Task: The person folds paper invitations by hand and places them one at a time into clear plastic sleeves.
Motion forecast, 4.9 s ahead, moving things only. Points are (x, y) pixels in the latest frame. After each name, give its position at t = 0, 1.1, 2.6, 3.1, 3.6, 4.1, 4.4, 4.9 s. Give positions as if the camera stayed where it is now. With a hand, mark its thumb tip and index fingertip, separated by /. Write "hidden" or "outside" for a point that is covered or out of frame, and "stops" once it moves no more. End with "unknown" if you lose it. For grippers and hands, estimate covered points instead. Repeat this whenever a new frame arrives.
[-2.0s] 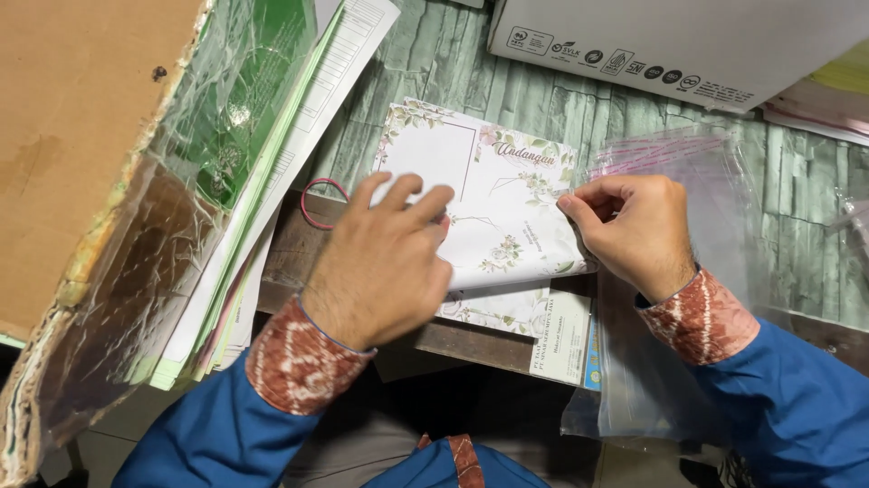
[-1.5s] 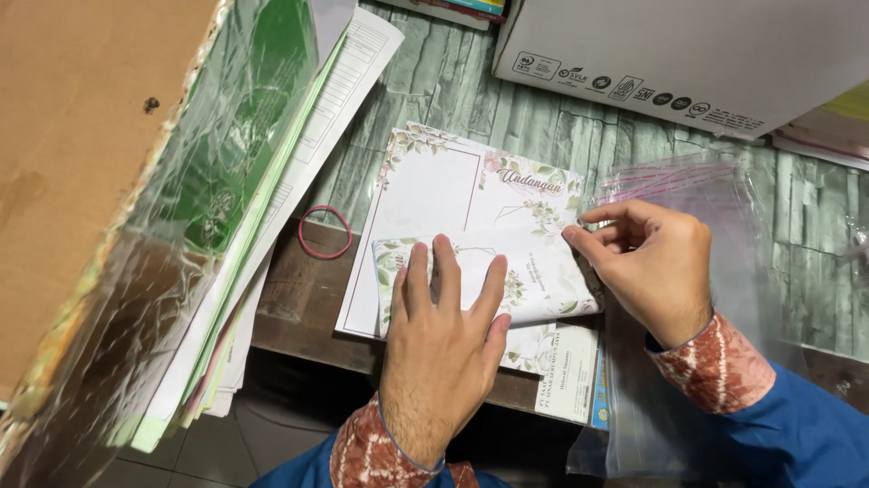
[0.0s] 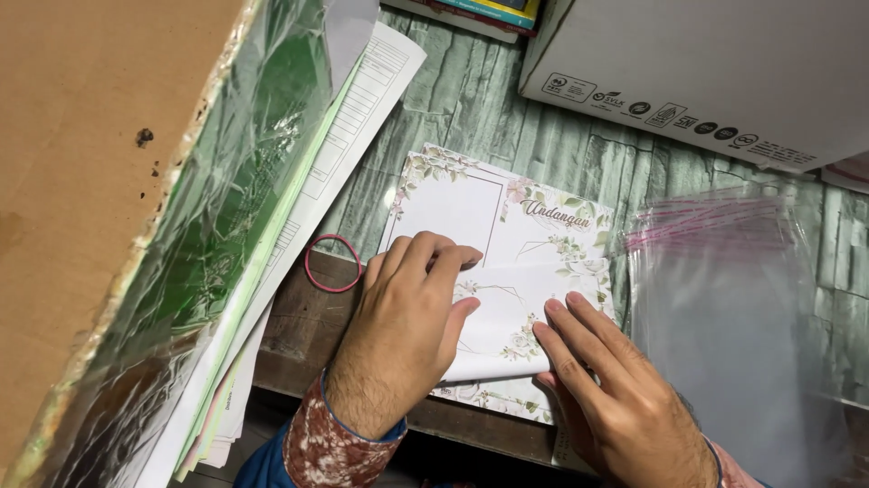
left hand: (472, 305)/(475, 261) (490, 305)/(485, 268) (458, 391)/(471, 337) (453, 399)/(467, 344) (451, 401)/(466, 345) (433, 298)/(418, 266) (437, 298)/(420, 274) (433, 291)/(423, 273)
right hand: (537, 374)/(536, 327) (522, 375)/(518, 312) (521, 378)/(513, 317) (523, 377)/(514, 319) (522, 376)/(513, 318) (521, 377)/(515, 318) stops

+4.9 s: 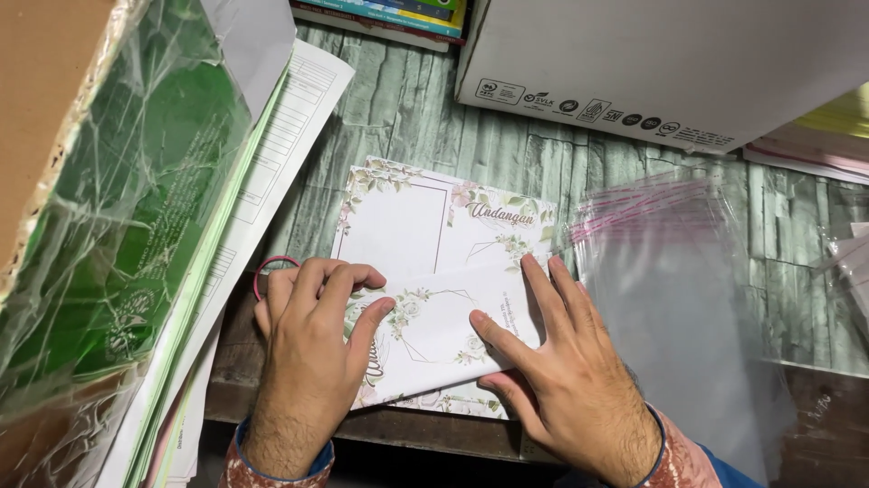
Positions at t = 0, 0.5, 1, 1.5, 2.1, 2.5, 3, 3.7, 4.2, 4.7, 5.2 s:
folded floral invitation card: (445, 332) (453, 328) (450, 323) (449, 324) (449, 323) (448, 321) (452, 322) (455, 328) (457, 325) (465, 326) (457, 332)
left hand: (390, 303)/(377, 286) (473, 307)/(454, 273) (527, 251)/(532, 251) (529, 248)/(528, 249) (531, 252)/(529, 248) (528, 251)/(524, 248) (527, 247)/(525, 249) (387, 320)/(359, 293) (491, 419)/(428, 357) (402, 360)/(374, 310) (389, 332)/(358, 274)
right hand: (482, 378)/(475, 318) (485, 377)/(481, 319) (483, 371)/(496, 337) (489, 372)/(503, 318) (531, 358)/(525, 308) (529, 359)/(525, 303) (559, 354)/(507, 326) (529, 374)/(506, 329) (514, 382)/(501, 331) (503, 381)/(502, 332) (496, 383)/(482, 334)

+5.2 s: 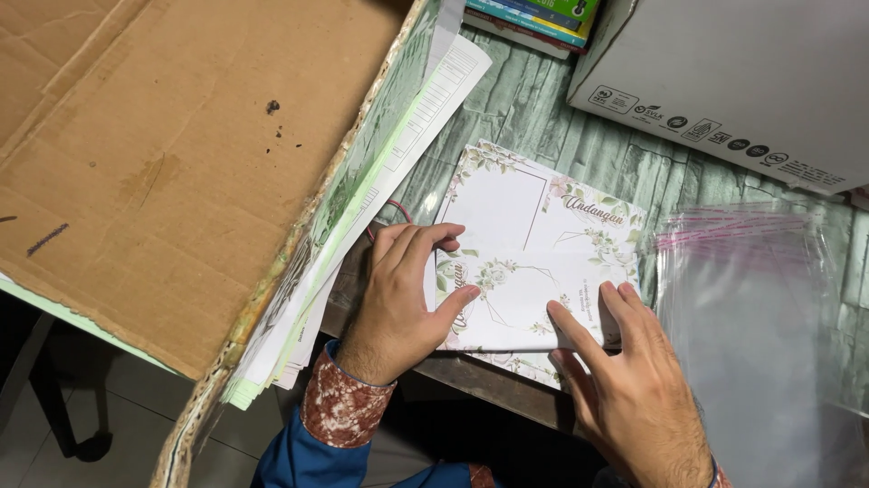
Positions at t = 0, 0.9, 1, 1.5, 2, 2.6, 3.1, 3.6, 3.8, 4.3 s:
left hand: (473, 289)/(459, 232) (513, 335)/(516, 313) (536, 362)/(520, 313) (522, 381)/(526, 320) (520, 384)/(523, 317) (540, 379)/(523, 322) (547, 395)/(532, 333) (562, 437)/(565, 355) (556, 442)/(565, 356) (545, 443)/(561, 356)
right hand: (558, 357)/(556, 308) (557, 353)/(558, 309) (556, 355)/(559, 309) (549, 375)/(533, 329) (514, 403)/(518, 350) (540, 394)/(544, 340) (594, 384)/(587, 347) (625, 382)/(619, 353) (595, 367)/(594, 369) (563, 348)/(564, 378)

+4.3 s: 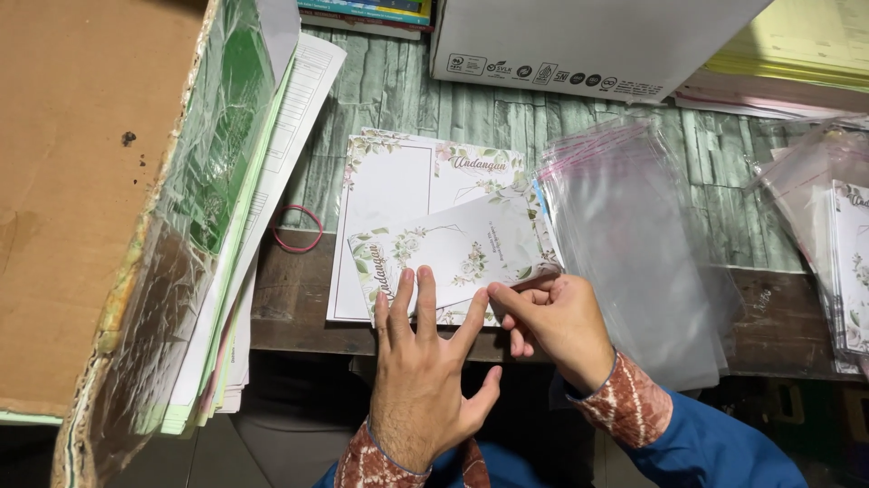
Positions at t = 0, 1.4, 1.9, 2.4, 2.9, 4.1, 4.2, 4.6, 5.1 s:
folded floral invitation card: (455, 255) (453, 256) (457, 254) (458, 257) (471, 247) (583, 268) (591, 268) (532, 265) (588, 271)
left hand: (497, 371)/(485, 289) (506, 369)/(499, 279) (501, 372)/(482, 290) (423, 388)/(398, 310) (414, 378)/(363, 339) (468, 327)/(476, 336) (476, 327)/(482, 338) (444, 341)/(444, 343) (562, 393)/(562, 367)
right hand: (490, 286)/(499, 312) (535, 305)/(558, 281) (535, 259)/(566, 232) (534, 265)/(568, 242) (554, 272)/(589, 246) (587, 314)/(595, 340) (582, 318)/(602, 373) (624, 307)/(637, 336) (675, 331)/(674, 336)

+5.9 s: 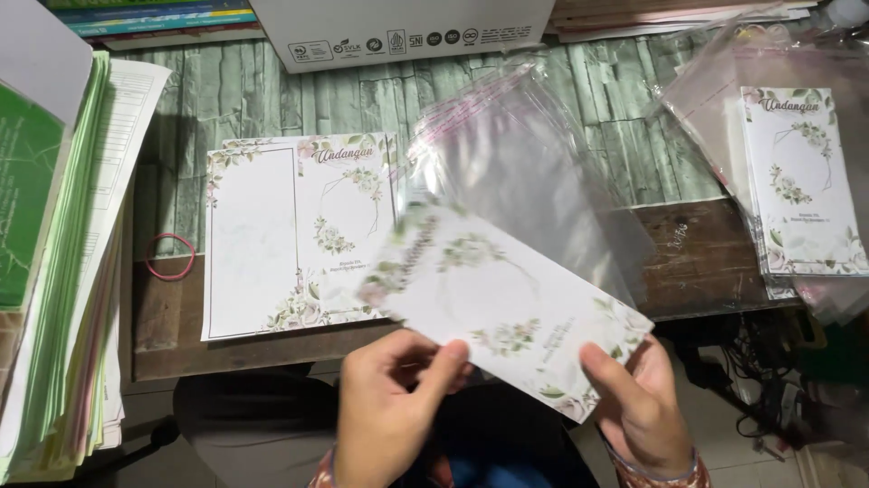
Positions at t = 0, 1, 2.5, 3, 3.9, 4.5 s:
folded floral invitation card: (505, 309) (721, 211) (768, 114) (585, 62) (702, 83) (679, 128)
clear plastic sleeve: (527, 217) (525, 282) (526, 323) (520, 325) (498, 326) (501, 327)
left hand: (463, 344)/(460, 371) (497, 257)/(483, 203) (457, 237)/(456, 233) (472, 232)/(468, 238) (473, 223)/(475, 218) (494, 212)/(475, 223)
right hand: (583, 348)/(579, 302) (735, 293)/(766, 244) (750, 172)/(786, 199) (581, 99)/(598, 74) (690, 123)/(697, 151) (659, 170)/(672, 178)

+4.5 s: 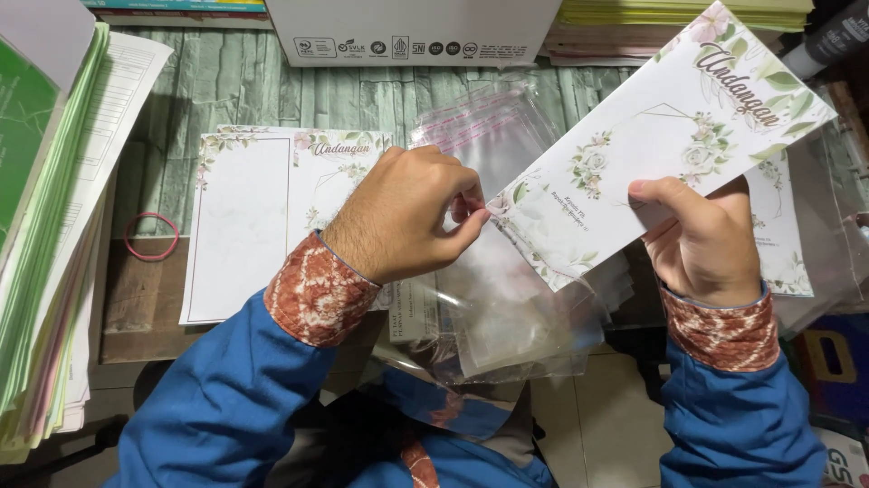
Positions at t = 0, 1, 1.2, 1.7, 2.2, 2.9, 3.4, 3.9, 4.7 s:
folded floral invitation card: (654, 149) (613, 174) (582, 188) (529, 230) (491, 292) (494, 260) (595, 218) (545, 240) (784, 197)
clear plastic sleeve: (482, 325) (492, 308) (501, 295) (511, 286) (504, 292) (506, 235) (608, 194) (569, 217) (808, 192)
left hand: (484, 212)/(465, 222) (506, 218)/(496, 214) (520, 202)/(507, 200) (512, 192)/(511, 195) (521, 203)/(521, 206) (400, 131)/(410, 130) (487, 243)/(468, 207) (538, 290)/(528, 248) (763, 216)/(738, 189)
right hand: (635, 186)/(646, 194) (595, 211)/(608, 200) (584, 213)/(578, 202) (605, 180)/(640, 239) (561, 226)/(560, 264) (587, 256)/(583, 240) (655, 161)/(661, 171) (667, 224)/(654, 217) outside

